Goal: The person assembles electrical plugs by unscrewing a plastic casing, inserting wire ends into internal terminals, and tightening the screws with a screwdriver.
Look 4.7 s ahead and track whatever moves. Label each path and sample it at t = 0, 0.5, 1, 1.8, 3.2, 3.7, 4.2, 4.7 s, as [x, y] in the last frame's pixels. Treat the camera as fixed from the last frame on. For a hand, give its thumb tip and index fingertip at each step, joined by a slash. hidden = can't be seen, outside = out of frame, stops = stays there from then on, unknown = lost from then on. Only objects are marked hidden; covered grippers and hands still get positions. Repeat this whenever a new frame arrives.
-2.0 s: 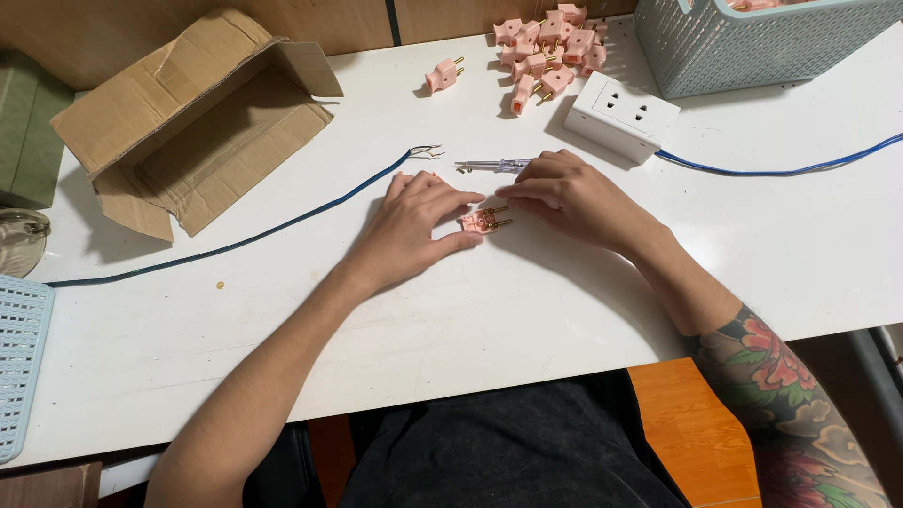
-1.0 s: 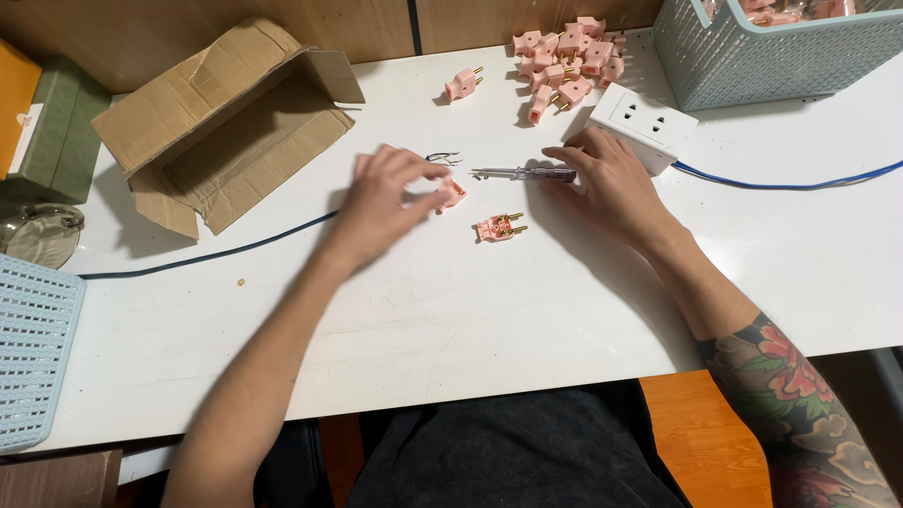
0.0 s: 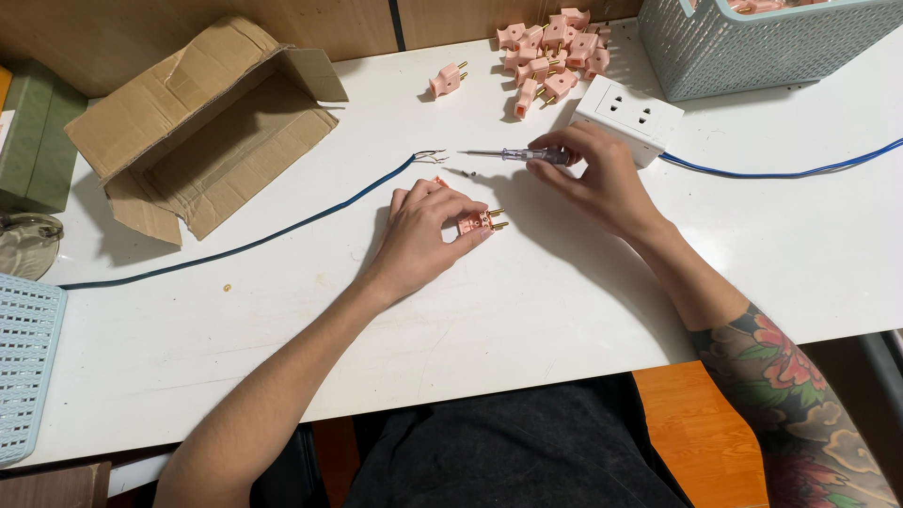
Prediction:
clear-handled tester screwdriver: [519, 154] [527, 169] [515, 183] [513, 185] [482, 198] [491, 186] stops
left hand: [487, 236]/[484, 215] [492, 235]/[479, 219] [491, 235]/[483, 217] [491, 236]/[481, 218] [487, 238]/[474, 225] [490, 238]/[475, 228] stops
right hand: [530, 165]/[533, 147] [546, 160]/[533, 121] [525, 178]/[510, 149] [519, 184]/[506, 153] [491, 185]/[469, 168] [487, 187]/[483, 145] [495, 181]/[484, 155] [496, 177]/[492, 149]

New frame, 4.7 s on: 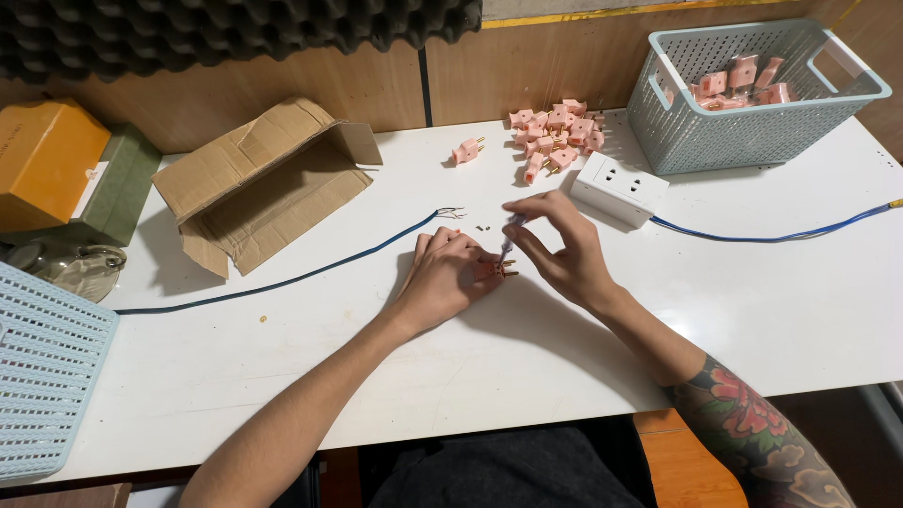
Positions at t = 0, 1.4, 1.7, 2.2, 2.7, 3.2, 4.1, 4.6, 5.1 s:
clear-handled tester screwdriver: [508, 241] [523, 204] stops
pink plug body with brass pins: [491, 268] [491, 262] [489, 264] [484, 266] [488, 261] [481, 242] [462, 181] [476, 211] [475, 209]
pink plug cover half: hidden [486, 251] [486, 258] [481, 263] [485, 258] [479, 241] [460, 182] [474, 211] [473, 209]
left hand: [502, 281]/[487, 279] [481, 247]/[473, 251] [476, 289]/[466, 232] [480, 283]/[478, 240] [477, 271]/[474, 252] [473, 257]/[466, 245] [455, 194]/[440, 194] [467, 214]/[466, 210] [465, 213]/[465, 203]
right hand: [510, 229]/[508, 207] [493, 254]/[489, 237] [499, 266]/[495, 245] [492, 277]/[490, 253] [494, 276]/[490, 251] [511, 256]/[509, 230] [550, 223]/[539, 223] [555, 237]/[542, 238] [556, 236]/[544, 238]

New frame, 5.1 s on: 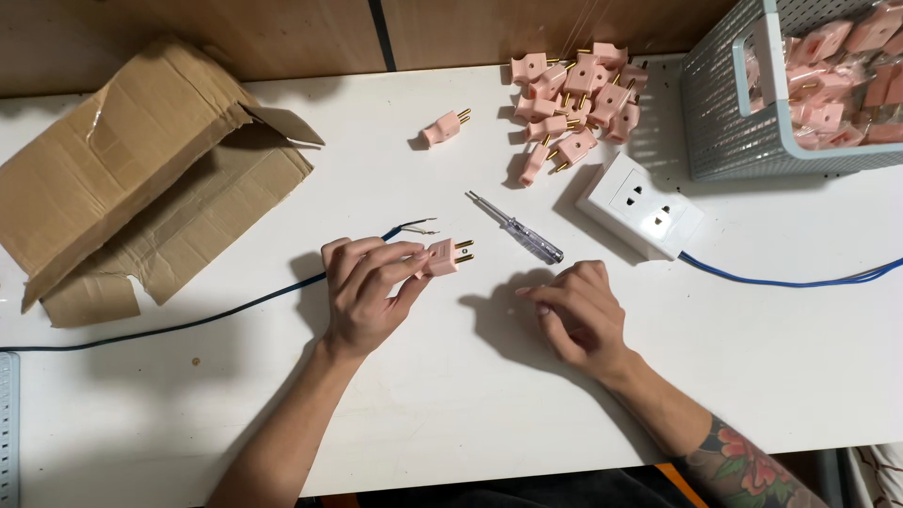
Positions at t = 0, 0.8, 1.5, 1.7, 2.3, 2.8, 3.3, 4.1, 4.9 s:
pink plug body with brass pins: [440, 258] [479, 302] [438, 301] [436, 290] [446, 295] [456, 288] [447, 285] [438, 264] [464, 281]
pink plug cover half: [437, 258] [476, 302] [435, 301] [433, 290] [443, 295] [453, 290] [445, 286] [436, 266] [461, 283]
left hand: [427, 258]/[426, 256] [460, 302]/[466, 303] [422, 292]/[426, 304] [417, 291]/[425, 294] [429, 292]/[436, 302] [435, 290]/[441, 301] [425, 297]/[440, 293] [425, 282]/[440, 258] [450, 297]/[462, 278]
right hand: [541, 304]/[526, 299] [489, 330]/[499, 281] [468, 258]/[471, 252] [467, 256]/[470, 246] [455, 289]/[458, 287] [462, 297]/[462, 276] [488, 258]/[476, 253] [461, 286]/[463, 283] [470, 292]/[491, 278]

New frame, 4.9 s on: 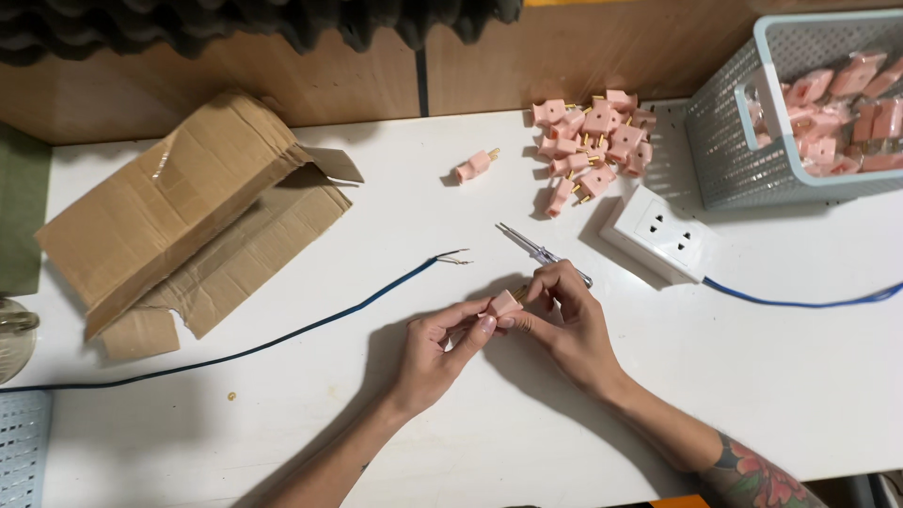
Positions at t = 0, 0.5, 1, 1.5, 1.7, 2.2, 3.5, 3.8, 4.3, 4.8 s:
clear-handled tester screwdriver: [540, 253] [544, 262] [559, 282] [551, 343] [546, 362] [545, 378] [545, 379] [541, 381] [533, 363] [537, 318]
pink plug body with brass pins: [502, 306] [470, 283] [464, 273] [463, 278] [467, 284] [471, 286] [472, 293] stops
pink plug cover half: [499, 308] [468, 284] [462, 275] [462, 280] [465, 286] [469, 288] [470, 295] stops
left hand: [493, 320]/[502, 302] [453, 293]/[470, 281] [447, 285]/[464, 277] [450, 294]/[464, 277] [452, 298]/[466, 284] [457, 300]/[469, 286] [460, 305]/[472, 292] [461, 305]/[472, 292] [466, 312]/[467, 288] [472, 327]/[457, 310]
right hand: [505, 318]/[526, 303] [559, 269]/[563, 258] [557, 289]/[568, 270] [561, 335]/[562, 326] [553, 348]/[550, 345] [562, 360]/[550, 364] [544, 366]/[543, 358] [546, 372]/[542, 363] [552, 356]/[540, 350] [536, 321]/[543, 304]

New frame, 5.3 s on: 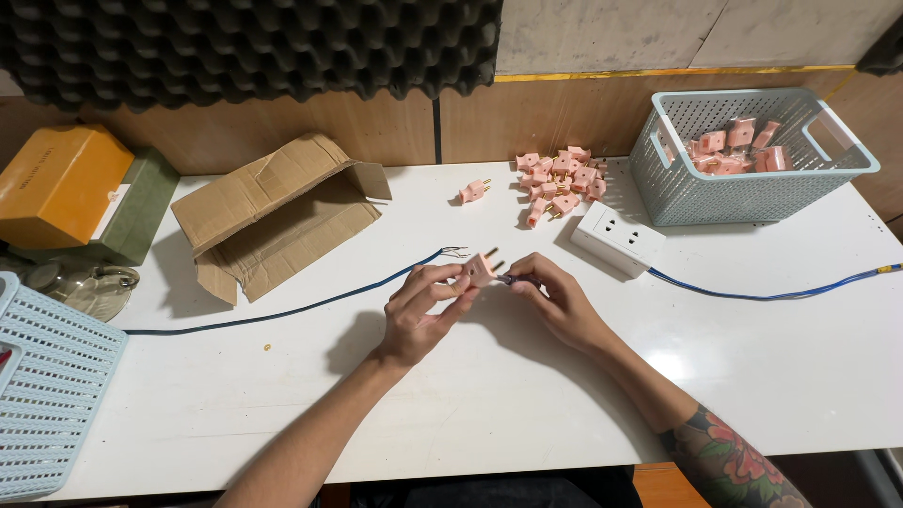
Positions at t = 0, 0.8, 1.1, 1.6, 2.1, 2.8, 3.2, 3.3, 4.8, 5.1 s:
clear-handled tester screwdriver: [511, 279] [515, 282] [513, 283] [510, 280] [514, 281] [514, 285] [526, 263] [526, 269] stops
left hand: [472, 294]/[468, 283] [480, 301]/[483, 293] [475, 297]/[478, 288] [475, 290]/[476, 284] [477, 291]/[481, 288] [474, 288]/[478, 284] [473, 281]/[473, 275] [473, 281]/[472, 274] [375, 221]/[338, 204] [379, 237]/[340, 222]
right hand: [512, 283]/[504, 278] [523, 275]/[509, 283] [516, 284]/[509, 284] [516, 276]/[507, 289] [518, 277]/[510, 292] [520, 280]/[513, 305] [520, 272]/[517, 266] [524, 273]/[523, 263] [382, 244]/[344, 218] [386, 236]/[345, 217]

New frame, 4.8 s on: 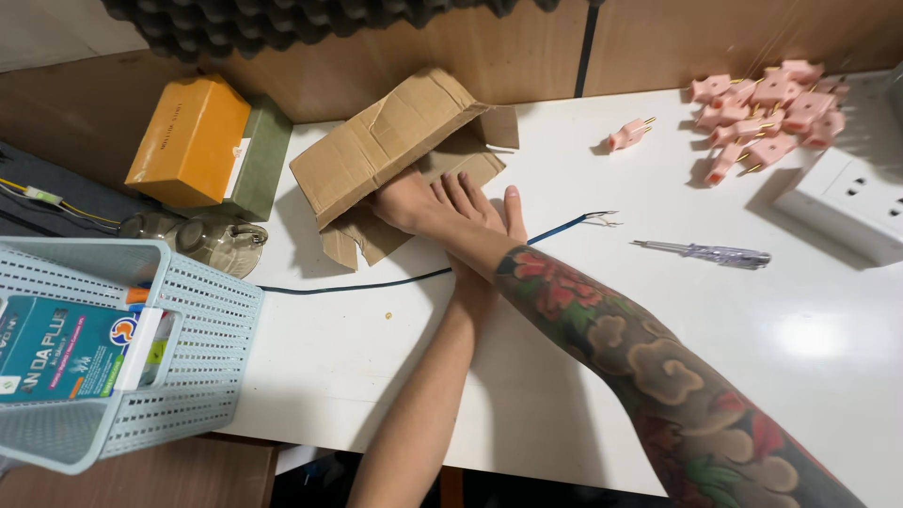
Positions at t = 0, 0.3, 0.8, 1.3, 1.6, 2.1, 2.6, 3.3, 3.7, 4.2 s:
clear-handled tester screwdriver: [703, 253] [703, 253] [703, 253] [703, 253] [703, 253] [694, 247] [697, 251] [725, 232] [729, 263] [704, 262]
pink two-pin plug: [724, 162] [724, 162] [724, 162] [724, 162] [724, 162] [724, 162] [660, 195] [665, 238] [675, 248] [680, 261]
left hand: [502, 179]/[458, 156] [505, 196]/[458, 176] [509, 194]/[459, 176] [509, 182]/[457, 167] [533, 202]/[501, 177] [696, 177]/[687, 135] [661, 197]/[665, 171] [644, 236]/[656, 204] [662, 240]/[679, 223] [685, 271]/[700, 233]
right hand: [508, 204]/[465, 173] [511, 193]/[463, 171] [509, 197]/[460, 175] [502, 202]/[460, 176] [549, 285]/[542, 258] [720, 248]/[710, 232] [719, 258]/[717, 230] [744, 240]/[737, 228] [702, 283]/[707, 224] [691, 270]/[695, 260]

